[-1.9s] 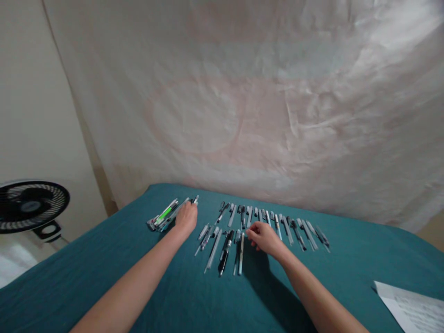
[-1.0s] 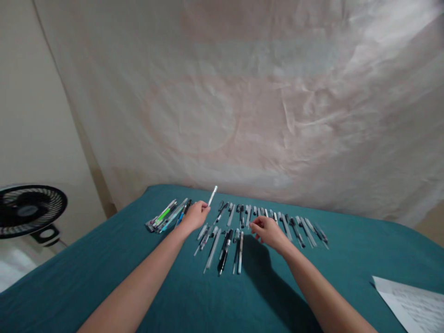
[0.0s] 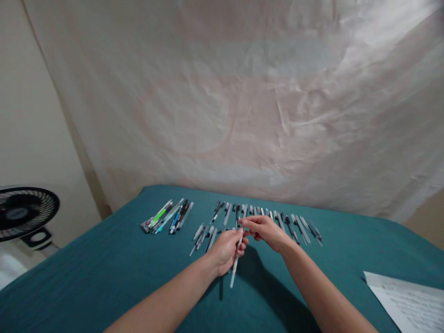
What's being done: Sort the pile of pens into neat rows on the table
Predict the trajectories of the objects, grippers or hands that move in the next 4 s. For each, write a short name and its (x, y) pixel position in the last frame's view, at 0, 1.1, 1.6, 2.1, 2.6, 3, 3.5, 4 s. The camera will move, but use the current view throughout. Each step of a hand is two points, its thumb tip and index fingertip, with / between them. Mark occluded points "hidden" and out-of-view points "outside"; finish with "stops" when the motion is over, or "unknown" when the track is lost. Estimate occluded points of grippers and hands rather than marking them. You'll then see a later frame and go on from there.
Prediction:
white pen barrel: (236, 260) (245, 277) (247, 280) (244, 271) (247, 258) stops
left hand: (244, 229)/(248, 235) (251, 251)/(257, 251) (253, 253)/(258, 255) (248, 244)/(253, 248) (250, 246)/(252, 251) stops
right hand: (245, 222)/(240, 226) (246, 228)/(247, 230) (244, 231)/(244, 232) (247, 226)/(249, 233) (247, 227)/(252, 233) (250, 226)/(251, 232) stops

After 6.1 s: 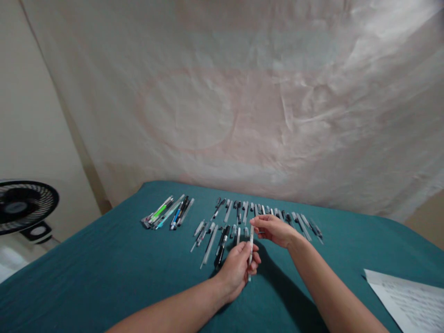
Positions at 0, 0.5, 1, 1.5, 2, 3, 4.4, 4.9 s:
white pen barrel: (250, 254) (250, 254) (237, 239) (239, 240) (240, 240) (236, 238) (250, 237) (240, 231)
thin ink refill: hidden hidden hidden hidden hidden hidden (277, 203) (250, 255)
left hand: (251, 242)/(256, 249) (251, 244)/(257, 252) (237, 232)/(244, 236) (238, 233)/(245, 237) (239, 233)/(245, 238) (237, 229)/(242, 233) (251, 239)/(250, 242) (242, 230)/(244, 234)
right hand: (252, 223)/(254, 227) (256, 212)/(255, 213) (250, 240)/(254, 246) (247, 240)/(253, 245) (247, 237)/(252, 243) (251, 238)/(247, 233) (286, 192)/(284, 194) (247, 229)/(252, 235)

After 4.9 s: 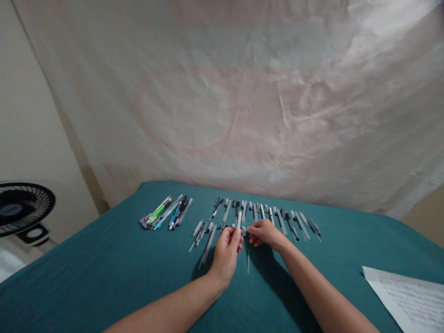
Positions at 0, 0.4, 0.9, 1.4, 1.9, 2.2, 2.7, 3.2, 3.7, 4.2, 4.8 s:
white pen barrel: (237, 231) (238, 230) (252, 238) (252, 251) stops
translucent gray pen barrel: (185, 211) (185, 211) (185, 211) (185, 211) (185, 211) (188, 206) (201, 200) (244, 229) (246, 239) (247, 247) (247, 249)
translucent gray pen cap: hidden hidden hidden hidden hidden hidden (209, 189) (249, 211) (246, 216) (249, 226) (250, 228)
left hand: (240, 230)/(242, 234) (240, 230)/(243, 235) (232, 218)/(234, 219) (190, 208)/(188, 205) (189, 212)/(184, 211) (188, 212)/(183, 214) (204, 204)/(202, 209) (245, 230)/(245, 238) (249, 218)/(253, 225) (252, 228)/(254, 238) (254, 230)/(255, 238)
right hand: (245, 229)/(250, 234) (247, 219)/(246, 224) (252, 218)/(255, 224) (248, 234)/(252, 238) (251, 242)/(253, 248) (250, 247)/(253, 254) (251, 235)/(254, 243) (256, 208)/(251, 212) (249, 212)/(245, 215) (252, 222)/(250, 231) (253, 224)/(251, 235)

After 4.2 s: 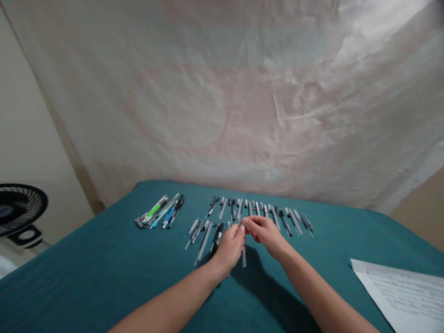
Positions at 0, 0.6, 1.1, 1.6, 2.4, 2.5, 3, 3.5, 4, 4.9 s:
translucent gray pen barrel: (236, 241) (236, 244) (236, 244) (235, 250) (228, 239) (229, 239) (230, 239) (226, 222) (225, 212) (227, 212)
translucent gray pen cap: (243, 223) (243, 225) (244, 225) (257, 215) (249, 230) (249, 230) (249, 230) hidden hidden hidden
left hand: (246, 225)/(248, 235) (248, 227)/(248, 235) (248, 226)/(249, 235) (247, 226)/(250, 233) (236, 216)/(240, 218) (236, 216)/(241, 218) (238, 218)/(244, 220) (222, 206)/(224, 205) (230, 213)/(230, 209) (231, 212)/(230, 212)
right hand: (245, 219)/(244, 228) (247, 221)/(245, 232) (247, 221)/(245, 231) (257, 214)/(254, 219) (250, 228)/(250, 227) (250, 230)/(250, 227) (250, 221)/(248, 225) (244, 223)/(237, 235) (245, 223)/(242, 234) (247, 221)/(244, 233)

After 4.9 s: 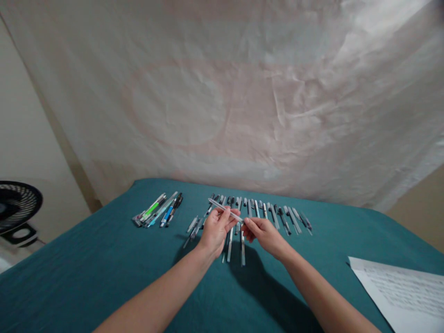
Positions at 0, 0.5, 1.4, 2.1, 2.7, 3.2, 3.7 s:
right hand: (246, 219)/(243, 231) (246, 221)/(244, 230) (247, 221)/(245, 230) (245, 224)/(245, 228) (246, 225)/(244, 223) (248, 225)/(246, 223) (253, 234)/(249, 234)

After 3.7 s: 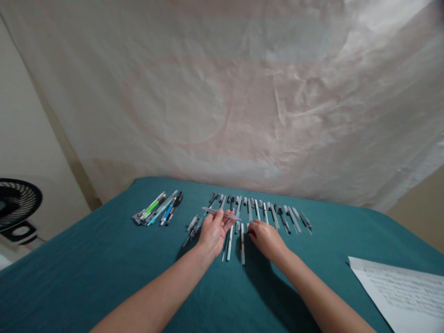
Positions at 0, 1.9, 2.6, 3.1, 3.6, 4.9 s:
translucent gray pen barrel: (221, 214) (230, 215) (215, 204) (223, 209) (234, 216) (257, 247)
left hand: (223, 211)/(223, 212) (232, 213)/(233, 214) (218, 202)/(218, 204) (227, 207)/(226, 208) (237, 214)/(239, 216) (259, 248)/(258, 248)
right hand: (253, 233)/(249, 233) (259, 233)/(256, 233) (277, 251)/(273, 250) (272, 259)/(265, 244) (254, 252)/(253, 245) (255, 234)/(256, 231)

